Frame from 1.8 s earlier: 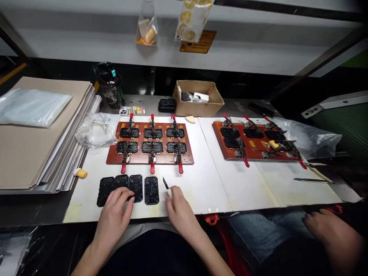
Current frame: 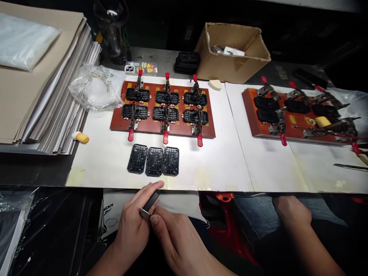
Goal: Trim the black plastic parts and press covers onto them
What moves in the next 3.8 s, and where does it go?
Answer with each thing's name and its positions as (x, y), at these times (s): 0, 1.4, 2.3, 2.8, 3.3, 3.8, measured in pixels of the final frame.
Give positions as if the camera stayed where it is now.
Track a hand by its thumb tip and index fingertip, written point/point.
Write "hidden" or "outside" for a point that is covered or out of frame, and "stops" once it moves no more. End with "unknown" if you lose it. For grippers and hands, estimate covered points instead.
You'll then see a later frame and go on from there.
black plastic cover: (150, 203) (156, 196) (151, 200) (130, 181) (100, 156) (100, 156)
black plastic cover: (137, 159) (137, 159) (137, 159) (137, 159) (138, 156) (145, 205)
metal craft knife: (151, 217) (152, 209) (180, 186) (157, 181) (174, 181) (166, 189)
left hand: (154, 200)/(162, 183) (154, 198)/(162, 177) (152, 198)/(163, 180) (124, 178)/(122, 166) (143, 161)/(129, 149) (156, 212)/(157, 195)
right hand: (151, 218)/(150, 232) (153, 208)/(159, 226) (176, 174)/(171, 188) (147, 181)/(147, 179) (165, 176)/(164, 184) (150, 195)/(153, 197)

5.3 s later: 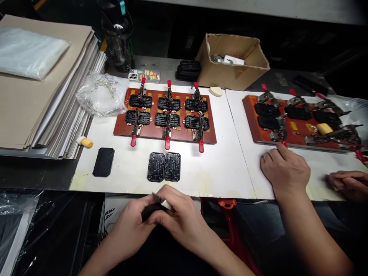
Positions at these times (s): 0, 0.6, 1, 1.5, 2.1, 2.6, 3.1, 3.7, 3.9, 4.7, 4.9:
black plastic cover: (153, 211) (148, 198) (149, 203) (148, 194) (125, 160) stops
black plastic cover: (156, 167) (156, 167) (156, 167) (156, 167) (159, 162) (151, 202) (149, 196) (144, 201) (144, 195) (152, 196) (152, 196)
metal craft knife: (166, 204) (148, 212) (175, 201) (170, 184) (183, 182) (178, 195) (147, 211) (173, 180) (167, 198) (150, 208) (150, 209)
left hand: (163, 211)/(168, 203) (154, 195)/(160, 184) (153, 202)/(164, 191) (143, 191)/(141, 179) (166, 172)/(152, 153) (159, 206)/(161, 203) (152, 197)/(159, 181) (149, 196)/(157, 185) (151, 194)/(151, 183) (152, 199)/(161, 184) (151, 199)/(161, 185)
right hand: (154, 207)/(157, 203) (142, 214)/(142, 225) (172, 179)/(162, 190) (158, 180)/(157, 178) (174, 177)/(171, 179) (160, 196)/(159, 197) (149, 213)/(152, 230) (173, 179)/(170, 196) (156, 198)/(157, 190) (151, 212)/(154, 228) (150, 213)/(155, 230)

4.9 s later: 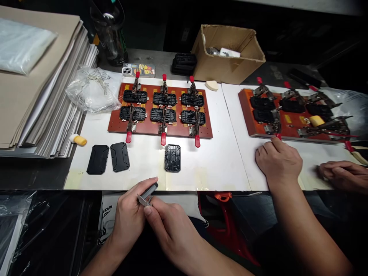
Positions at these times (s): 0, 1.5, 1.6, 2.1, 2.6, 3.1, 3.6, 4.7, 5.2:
black plastic cover: (148, 192) (153, 177) (151, 174) (150, 155) (140, 159) stops
black plastic cover: (173, 158) (173, 158) (173, 158) (175, 157) (161, 175) (158, 179) (153, 178) (157, 187) (153, 183)
metal craft knife: (145, 204) (190, 156) (201, 159) (184, 149) (197, 161) (156, 187) (186, 172) (184, 179) (154, 192)
left hand: (148, 195)/(157, 180) (146, 179)/(142, 164) (144, 176)/(139, 162) (156, 172)/(160, 159) (163, 176)/(167, 165) (152, 183)/(161, 170) (151, 181)/(156, 170) (166, 191)/(170, 185) (153, 186)/(162, 171)
right hand: (146, 208)/(151, 224) (180, 151)/(178, 160) (190, 152)/(192, 168) (178, 151)/(179, 143) (183, 168)/(180, 160) (247, 162)/(234, 180) (178, 168)/(175, 171) (168, 182)/(166, 172) (154, 196)/(156, 209)

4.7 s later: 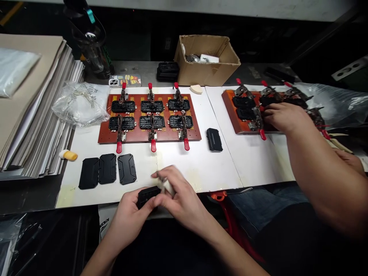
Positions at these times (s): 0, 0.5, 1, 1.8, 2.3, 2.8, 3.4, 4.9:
black plastic cover: (89, 172) (89, 172) (89, 172) (92, 172) (97, 171) (104, 168) stops
black plastic cover: (108, 169) (108, 169) (108, 169) (108, 169) (114, 169) (121, 164) stops
black plastic cover: (148, 195) (145, 191) (141, 194) (161, 167) (146, 169) (155, 169) (155, 169) (157, 172)
metal craft knife: (168, 186) (141, 202) (170, 179) (176, 160) (165, 174) (203, 170) stops
small yellow tool with white tip: (69, 155) (69, 155) (69, 155) (69, 155) (69, 155) (69, 155) (138, 205) (170, 174)
left hand: (158, 198)/(162, 191) (145, 194)/(152, 179) (145, 189)/(150, 177) (101, 178)/(89, 167) (112, 179)/(96, 165) (96, 162)/(94, 153) (130, 207)/(127, 175) (157, 183)/(161, 161)
right hand: (157, 189)/(156, 179) (144, 205)/(147, 219) (168, 178)/(169, 195) (170, 159)/(171, 153) (159, 175)/(158, 166) (197, 165)/(194, 156) (140, 219)/(137, 195) (175, 181)/(169, 173)

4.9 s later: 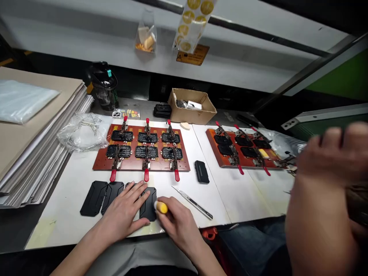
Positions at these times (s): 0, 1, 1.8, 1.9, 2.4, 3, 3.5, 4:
black plastic cover: hidden hidden hidden hidden (132, 201) (127, 202) (127, 210) (127, 212)
small yellow tool with white tip: (161, 207) (162, 215) (152, 208) (164, 232) (177, 221) (136, 210) (144, 215) (136, 204)
left hand: (148, 218)/(153, 192) (148, 217)/(152, 192) (148, 219)/(151, 193) (148, 218)/(151, 192) (136, 218)/(138, 189) (129, 216)/(133, 190) (127, 226)/(130, 198) (128, 226)/(131, 199)
right hand: (165, 215)/(160, 206) (158, 209)/(156, 205) (162, 216)/(154, 205) (168, 231)/(159, 221) (173, 223)/(172, 213) (135, 213)/(131, 202) (141, 222)/(138, 212) (136, 206)/(135, 198)

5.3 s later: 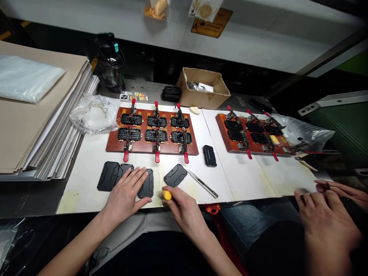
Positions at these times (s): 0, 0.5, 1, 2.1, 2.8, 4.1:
black plastic cover: (108, 176) (108, 176) (108, 176) (108, 176) (108, 176) (98, 181)
black plastic cover: (124, 172) (125, 182) (122, 183) (127, 186) (127, 185) (123, 179)
black plastic cover: (146, 183) (153, 173) (154, 182) stops
small yellow tool with white tip: (166, 195) (151, 179) (121, 187) (140, 172) (134, 193) (93, 182)
left hand: (151, 197)/(151, 173) (128, 197)/(130, 171) (122, 196)/(127, 171) (132, 200)/(127, 168) (130, 196)/(127, 168) (102, 195)/(86, 164)
right hand: (167, 198)/(162, 191) (148, 183)/(148, 175) (124, 195)/(122, 186) (138, 174)/(136, 166) (133, 191)/(130, 183) (95, 189)/(95, 184)

